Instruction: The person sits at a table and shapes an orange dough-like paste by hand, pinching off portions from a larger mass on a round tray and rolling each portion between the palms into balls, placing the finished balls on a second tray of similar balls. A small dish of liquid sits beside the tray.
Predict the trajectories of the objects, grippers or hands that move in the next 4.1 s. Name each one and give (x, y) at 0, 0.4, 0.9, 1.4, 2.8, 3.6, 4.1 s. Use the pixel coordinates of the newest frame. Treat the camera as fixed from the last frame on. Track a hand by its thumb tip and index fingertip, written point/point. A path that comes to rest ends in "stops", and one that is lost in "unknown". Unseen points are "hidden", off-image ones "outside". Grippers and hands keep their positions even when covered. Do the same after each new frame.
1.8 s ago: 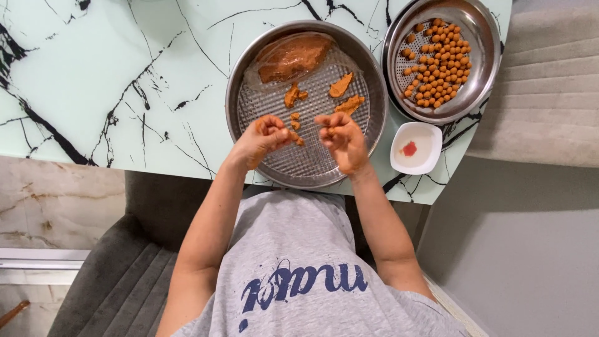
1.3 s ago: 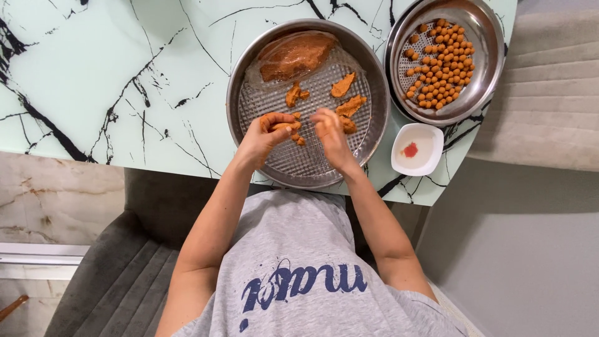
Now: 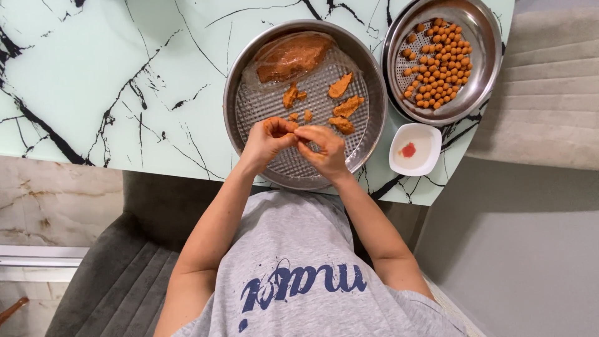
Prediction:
small orange dough strip: (292, 134) (285, 123) hidden hidden hidden hidden hidden
orange dough portion: (290, 95) (290, 95) (290, 95) (289, 95) (298, 135) (328, 130) (324, 143)
left hand: (294, 136)/(295, 130) (281, 127)/(284, 122) (272, 110)/(288, 124) (282, 102)/(285, 86) (277, 105)/(312, 91) (317, 112)/(341, 114) (303, 104)/(337, 126)
right hand: (298, 144)/(298, 131) (339, 120)/(340, 120) (334, 116)/(326, 129) (334, 123)/(326, 121) (301, 113)/(311, 75) (345, 103)/(359, 72) (329, 138)/(325, 123)

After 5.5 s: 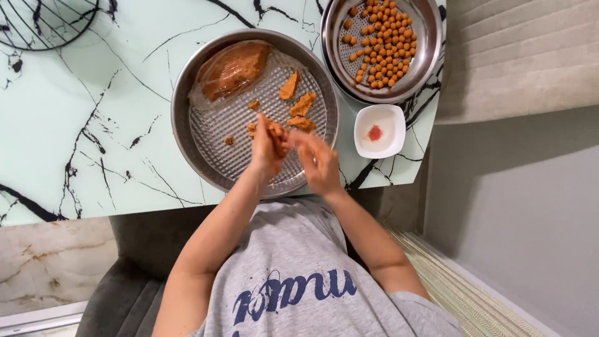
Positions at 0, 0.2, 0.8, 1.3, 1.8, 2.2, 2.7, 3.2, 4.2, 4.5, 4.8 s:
orange dough portion: (278, 137) (282, 146) (282, 144) (294, 138) (278, 141) (258, 146) (233, 140) (258, 149) (255, 148) (250, 151) (246, 147)
left hand: (257, 122)/(284, 130) (278, 122)/(297, 114) (278, 126)/(306, 123) (277, 123)/(301, 129) (278, 138)/(286, 142) (257, 144)/(267, 150) (235, 138)/(235, 135) (257, 149)/(256, 144) (259, 146)/(256, 140) (255, 157)/(249, 151) (257, 149)/(256, 141)
right hand: (302, 144)/(294, 132) (275, 131)/(282, 95) (262, 147)/(275, 105) (300, 112)/(311, 78) (288, 150)/(281, 129) (305, 128)/(305, 123) (286, 116)/(283, 130) (272, 152)/(266, 129) (271, 153)/(261, 136) (283, 150)/(281, 146) (310, 125)/(314, 142)

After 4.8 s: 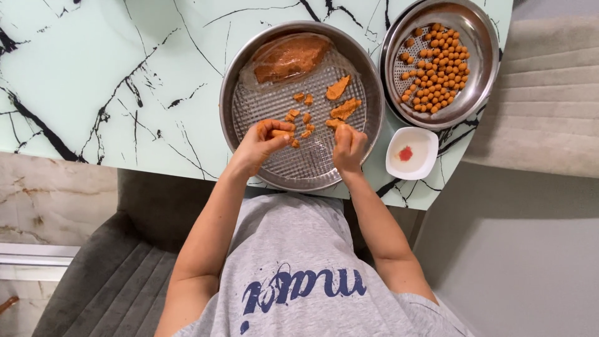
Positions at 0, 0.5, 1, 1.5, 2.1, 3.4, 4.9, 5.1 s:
orange dough portion: (280, 134) (290, 143) (284, 134) (294, 144) (265, 130) hidden hidden hidden
orange dough chunk: (334, 124) (334, 124) (334, 124) (334, 124) (334, 124) (345, 142) (324, 146) (299, 157)
left hand: (290, 138)/(291, 130) (297, 147)/(291, 139) (291, 135)/(291, 131) (297, 146)/(294, 140) (261, 113)/(267, 135) (311, 147)/(306, 143) (248, 107)/(257, 138) (263, 113)/(262, 108)
right hand: (342, 127)/(340, 144) (300, 152)/(297, 140) (335, 128)/(331, 138) (303, 147)/(303, 141) (341, 126)/(335, 147) (330, 149)/(334, 139) (316, 136)/(320, 153) (293, 159)/(289, 153)

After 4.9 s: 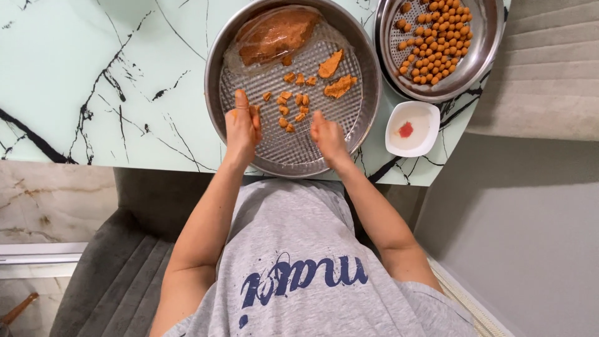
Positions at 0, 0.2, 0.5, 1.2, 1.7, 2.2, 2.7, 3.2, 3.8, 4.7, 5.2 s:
orange dough chunk: (319, 131) (294, 145) (297, 133) (322, 125) (310, 118) (298, 129) (302, 131) (307, 131) (317, 133) (316, 127) (297, 129)
small orange dough lump: hidden (248, 103) (252, 108) (258, 119) (252, 140) stops
left hand: (236, 95)/(249, 127) (253, 101)/(252, 94) (263, 110)/(256, 98) (239, 95)/(255, 127) (288, 111)/(280, 103) (298, 112)/(302, 85) (295, 105)/(324, 103) (309, 106)/(330, 101) (289, 91)/(330, 111) (306, 109)/(321, 109) (300, 119)/(303, 133)
right hand: (312, 121)/(318, 138) (290, 146)/(286, 140) (295, 138)/(293, 129) (330, 99)/(327, 129) (322, 110)/(307, 99) (296, 119)/(309, 69) (300, 118)/(310, 74) (307, 115)/(320, 77) (379, 127)/(399, 121) (305, 115)/(319, 77) (310, 121)/(304, 98)

